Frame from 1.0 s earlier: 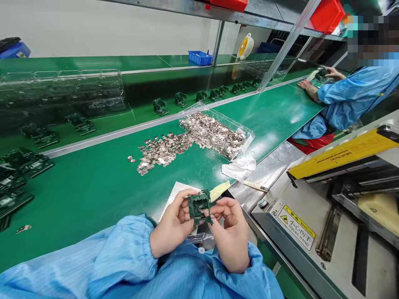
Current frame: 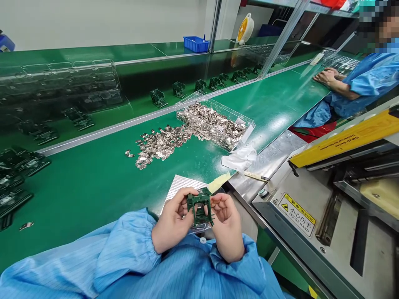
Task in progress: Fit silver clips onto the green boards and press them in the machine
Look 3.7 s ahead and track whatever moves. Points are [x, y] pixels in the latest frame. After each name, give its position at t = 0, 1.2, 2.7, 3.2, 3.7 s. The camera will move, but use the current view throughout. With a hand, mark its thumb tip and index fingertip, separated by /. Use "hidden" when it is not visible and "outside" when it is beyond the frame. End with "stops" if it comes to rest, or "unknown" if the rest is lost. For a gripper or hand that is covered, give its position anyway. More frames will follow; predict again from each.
green board: [200, 208] [203, 176] [208, 188] [209, 191] [274, 252]
sheet of silver pads: [181, 188] [197, 206] [190, 194] stops
left hand: [198, 207]/[198, 196] [197, 177]/[203, 167] [206, 192]/[204, 180] [206, 195]/[205, 182] [267, 251]/[273, 217]
right hand: [203, 208]/[212, 201] [204, 206]/[199, 215] [211, 196]/[211, 197] [209, 190]/[211, 195] outside/[300, 238]

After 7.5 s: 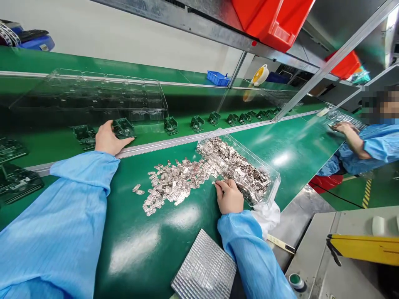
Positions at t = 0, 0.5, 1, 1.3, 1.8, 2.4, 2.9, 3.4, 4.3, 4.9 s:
green board: [123, 128] [162, 207] [188, 240] [191, 246] [223, 283] [225, 296] [220, 293] outside [236, 275] [230, 264]
sheet of silver pads: [204, 267] [204, 267] [204, 267] [204, 267] [204, 267] [204, 267] [204, 267] [204, 267] [213, 295] [207, 282]
silver clip: hidden hidden hidden [221, 190] [230, 285] hidden hidden hidden hidden hidden
left hand: [135, 141]/[110, 122] [176, 219]/[162, 194] [201, 259]/[185, 227] [199, 263]/[186, 225] outside/[211, 256] [219, 295]/[212, 268] [219, 293]/[209, 264] [216, 295]/[209, 272] [232, 280]/[224, 252] [230, 270]/[220, 241]
right hand: [217, 184]/[216, 181] [217, 182]/[215, 182] [217, 185]/[215, 184] [220, 192]/[220, 194] [232, 283]/[228, 281] [225, 286]/[223, 286] [223, 290]/[221, 289] [222, 296]/[227, 297] outside/[218, 298] [218, 291]/outside

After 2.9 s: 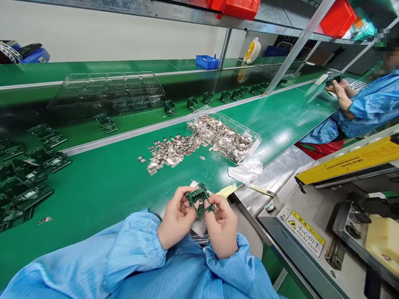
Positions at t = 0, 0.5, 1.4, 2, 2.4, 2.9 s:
green board: [200, 200] [200, 205] [213, 193] [210, 190] [210, 195] [217, 207]
sheet of silver pads: [199, 226] [199, 226] [201, 215] [200, 213] [195, 205] [195, 205]
left hand: [203, 206]/[196, 192] [201, 207]/[196, 196] [213, 200]/[208, 186] [212, 196]/[206, 182] [211, 200]/[206, 186] [212, 211]/[213, 197]
right hand: [206, 204]/[204, 204] [203, 204]/[208, 206] [214, 218]/[209, 221] [210, 219]/[211, 230] [228, 219]/[222, 216] [216, 207]/[217, 210]

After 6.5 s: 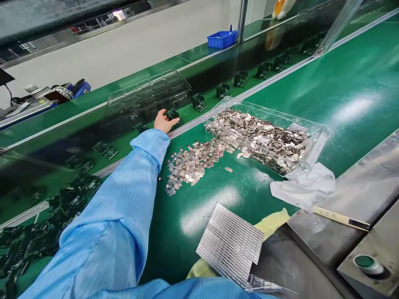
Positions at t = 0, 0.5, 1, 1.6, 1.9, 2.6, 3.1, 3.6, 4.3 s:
green board: [141, 128] [141, 128] [139, 133] [159, 167] [186, 211] [223, 242] [216, 237] [227, 248] [241, 269]
silver clip: [229, 169] [229, 169] [229, 169] [234, 170] [237, 170] [250, 275] [235, 269] [247, 266] hidden
left hand: [179, 120]/[168, 111] [149, 143]/[134, 131] [153, 139]/[139, 133] [174, 175]/[159, 165] [202, 229]/[184, 201] [237, 267]/[217, 224] [235, 264]/[211, 230] [236, 267]/[221, 224] [234, 272]/[235, 244]

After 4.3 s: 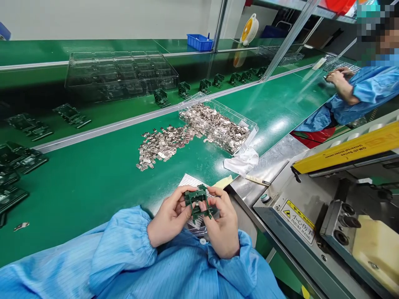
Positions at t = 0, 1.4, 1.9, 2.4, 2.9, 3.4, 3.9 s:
green board: [200, 203] [201, 188] [198, 187] [203, 196] [209, 203] [220, 227] outside
sheet of silver pads: [192, 189] [196, 210] [195, 206] [191, 195] stops
left hand: [196, 207]/[197, 193] [205, 194]/[197, 178] [203, 192]/[195, 177] [201, 200]/[201, 184] [202, 206]/[206, 192] [214, 226]/[218, 206] outside
right hand: [204, 205]/[203, 206] [207, 207]/[202, 213] [204, 211]/[204, 220] [223, 216]/[218, 213] [208, 202]/[207, 205] [222, 245]/[234, 208] unknown

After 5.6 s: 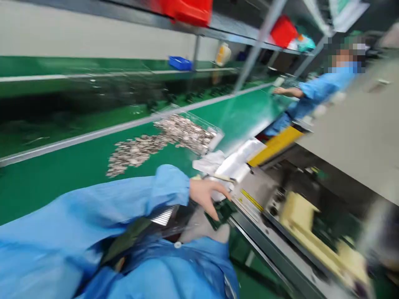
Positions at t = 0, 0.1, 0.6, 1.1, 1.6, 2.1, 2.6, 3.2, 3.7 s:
green board: [221, 213] [215, 211] [217, 214] [122, 117] [122, 105] stops
green board: [29, 126] [29, 126] [29, 126] [29, 126] [29, 126] [34, 94] [20, 87] [109, 179] [111, 181]
silver clip: hidden hidden hidden hidden hidden hidden [175, 154] [171, 156] [165, 156]
left hand: [215, 224]/[230, 206] [211, 218]/[225, 201] [214, 223]/[227, 204] [125, 127]/[120, 115] [128, 111]/[117, 103] [82, 126]/[54, 113] [87, 121]/[53, 110] [134, 192]/[128, 177] [134, 192]/[127, 174]

